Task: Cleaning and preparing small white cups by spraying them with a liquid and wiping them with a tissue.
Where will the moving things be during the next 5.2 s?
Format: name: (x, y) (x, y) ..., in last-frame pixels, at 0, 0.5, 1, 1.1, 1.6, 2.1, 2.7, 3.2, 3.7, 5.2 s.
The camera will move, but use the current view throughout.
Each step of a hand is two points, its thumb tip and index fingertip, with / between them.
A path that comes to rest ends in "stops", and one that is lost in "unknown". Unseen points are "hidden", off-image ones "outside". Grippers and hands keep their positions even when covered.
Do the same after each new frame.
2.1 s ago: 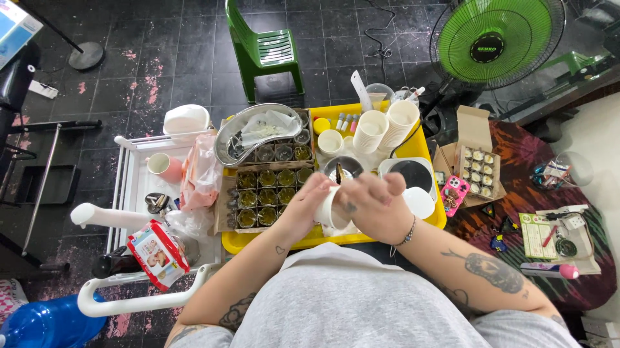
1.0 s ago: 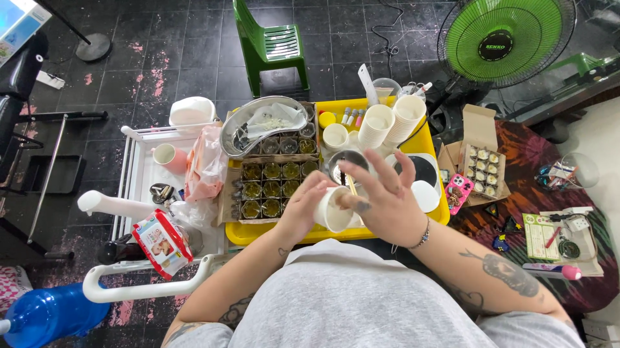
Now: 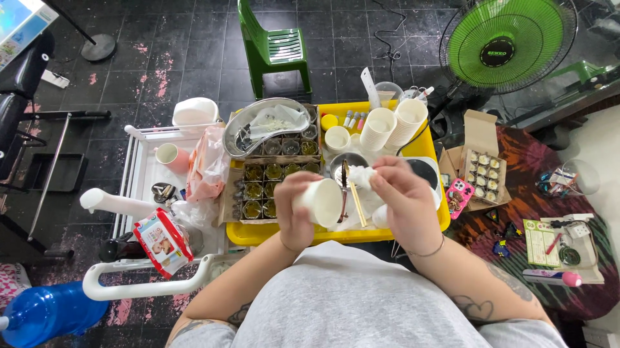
small white paper cup: (321, 202) (328, 207) (336, 204) (340, 206) (339, 209) (338, 199) (326, 181) (338, 170) (345, 163) (348, 165)
small crumpled white tissue: (361, 177) hidden hidden hidden (348, 217) (353, 195) (486, 208) hidden hidden hidden
white spray bottle: (399, 209) (399, 209) (399, 209) (399, 209) (399, 209) (399, 209) (399, 209) (420, 202) (411, 194) (416, 200)
left hand: (313, 218)/(308, 193) (320, 188)/(327, 190) (339, 207)/(328, 187) (348, 218)/(334, 197) (333, 186)/(341, 191) (352, 223)/(337, 200) (298, 168)/(315, 167) (320, 159)/(336, 156) (346, 162)/(337, 149) (329, 155)/(348, 153)
right hand: (377, 181)/(370, 180) (350, 210)/(337, 197) (342, 217)/(333, 211) (349, 208)/(335, 203) (357, 217)/(347, 216) (362, 191)/(350, 191) (501, 199)/(499, 198) (388, 233)/(403, 187) (375, 217)/(379, 187) (376, 217)/(386, 185)

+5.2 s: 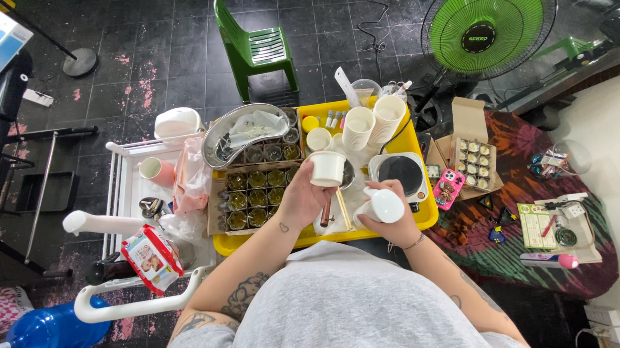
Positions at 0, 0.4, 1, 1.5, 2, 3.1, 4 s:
small white paper cup: (326, 169) (323, 186) (327, 188) (311, 194) (311, 194) (332, 202) (326, 207)
small crumpled white tissue: hidden (417, 190) (330, 207) (311, 211) (322, 210) (331, 216) (338, 206)
left hand: (307, 161)/(325, 157) (319, 185)/(319, 191) (315, 185)/(324, 196) (314, 214)/(315, 202) (304, 208)/(310, 200) (331, 246)/(325, 219) (336, 250)/(333, 226)
right hand: (359, 219)/(367, 186) (418, 190)/(421, 176) (326, 216)/(330, 201) (302, 225)/(305, 210) (307, 220)/(310, 206) (322, 234)/(322, 221) (321, 229)/(321, 211)

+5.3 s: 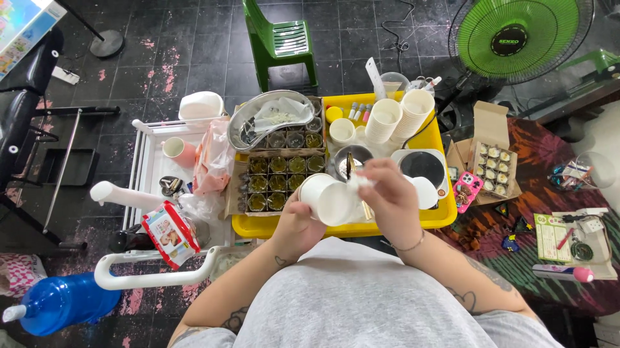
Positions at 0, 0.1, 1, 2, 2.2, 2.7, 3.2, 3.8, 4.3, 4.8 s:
small white paper cup: (325, 199) (327, 197) (335, 193) (329, 195) (321, 176) (320, 169) (274, 187) (196, 218) (184, 221) (184, 220)
small crumpled white tissue: (357, 183) (355, 205) (356, 206) (363, 194) (453, 192) (424, 216) (412, 208) stops
left hand: (292, 206)/(329, 181) (297, 203)/(329, 178) (313, 197)/(338, 183) (317, 208)/(329, 191) (311, 190)/(315, 167) (317, 179)/(316, 161) (269, 193)/(270, 180) (192, 222)/(195, 210) (182, 228)/(185, 215) (183, 226)/(187, 215)
right hand: (359, 191)/(359, 178) (351, 213)/(356, 196) (357, 194)/(372, 191) (366, 201)/(373, 202) (448, 199)/(463, 185) (408, 213)/(416, 211) (413, 207)/(417, 205) (221, 158)/(220, 155) (234, 148)/(237, 151) (229, 152)/(232, 148)

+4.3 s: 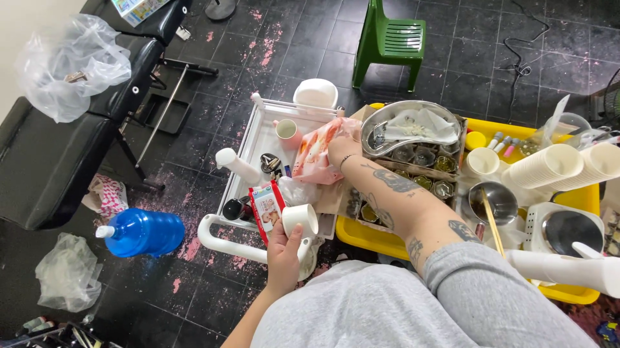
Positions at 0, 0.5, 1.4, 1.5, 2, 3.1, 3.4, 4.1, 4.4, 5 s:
small white paper cup: (299, 220) (299, 219) (307, 213) (319, 206) (360, 212) (496, 231) (502, 233) (496, 237) (508, 237) (501, 240)
large white tissue sheet: hidden hidden (338, 136) (363, 147) (428, 208) (500, 205) (490, 227) (502, 245) (503, 230) (517, 220)
left hand: (297, 227)/(300, 214) (299, 226)/(301, 213) (305, 220)/(308, 207) (316, 211)/(320, 199) (403, 215)/(416, 212) (474, 234)/(481, 217) (492, 270)/(495, 245) (501, 282)/(492, 244) (520, 268)/(508, 241) (491, 237)/(488, 234)
right hand: (336, 150)/(335, 153) (331, 153)/(333, 149) (349, 128)/(352, 128) (388, 131)/(386, 130) (442, 250)/(436, 228) (488, 246)/(512, 224) (509, 222)/(499, 206) (508, 211)/(482, 216) (506, 228)/(500, 212) (487, 262)/(559, 236)

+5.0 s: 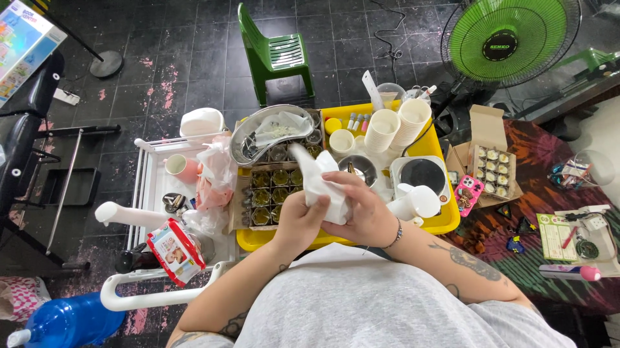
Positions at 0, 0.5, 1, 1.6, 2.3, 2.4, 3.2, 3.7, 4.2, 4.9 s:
small white paper cup: (329, 203) (328, 205) (333, 206) (344, 194) (317, 188) (320, 186) (317, 195) (315, 203) (312, 196) (320, 196)
large white tissue sheet: (321, 184) (322, 197) (328, 200) (346, 200) (334, 174) (340, 173) (322, 193) (320, 206) (334, 175) (342, 171)
left hand: (327, 203)/(337, 200) (343, 229)/(342, 213) (333, 220)/(336, 190) (330, 212)/(342, 210) (303, 196)/(316, 189) (309, 196)/(324, 191) (330, 217)/(313, 163) (328, 210)/(309, 181) (319, 197)/(304, 190) (310, 203)/(325, 171)
right hand: (320, 226)/(340, 187) (320, 227)/(321, 183) (330, 192)/(323, 189) (360, 167)/(331, 174) (346, 219)/(336, 193) (343, 211)/(336, 183) (328, 216)/(321, 206) (326, 246)/(325, 183) (306, 245)/(301, 192) (309, 225)/(323, 173)

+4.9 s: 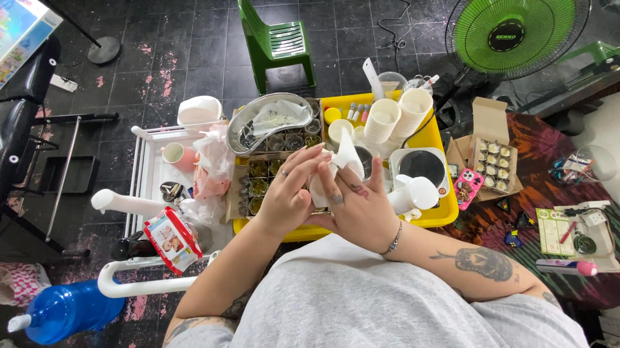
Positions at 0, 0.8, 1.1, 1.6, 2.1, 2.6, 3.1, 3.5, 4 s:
small white paper cup: (321, 188) (363, 167) (381, 172) (420, 178) (391, 179) (381, 151) (350, 120) (357, 121) (353, 115)
large white tissue sheet: (343, 162) (463, 165) (512, 181) (503, 177) (398, 183) (410, 182) (509, 208) (498, 218) (467, 219)
white paper cup: (386, 113) (386, 113) (386, 113) (386, 113) (386, 113) (386, 113) (386, 113) (386, 113) (398, 106)
left hand: (310, 195)/(326, 163) (370, 189)/(322, 137) (385, 191)/(350, 134) (417, 205)/(382, 129) (404, 215)/(378, 144) (381, 177)/(358, 119) (357, 135)/(345, 100) (368, 128)/(349, 93) (408, 127)/(397, 69)
right hand: (308, 218)/(324, 164) (493, 147)/(498, 113) (534, 160)/(535, 131) (525, 159)/(551, 158) (390, 236)/(388, 190) (418, 204)/(414, 162) (526, 209)/(532, 192) (514, 214)/(517, 198) (480, 208)/(474, 198)

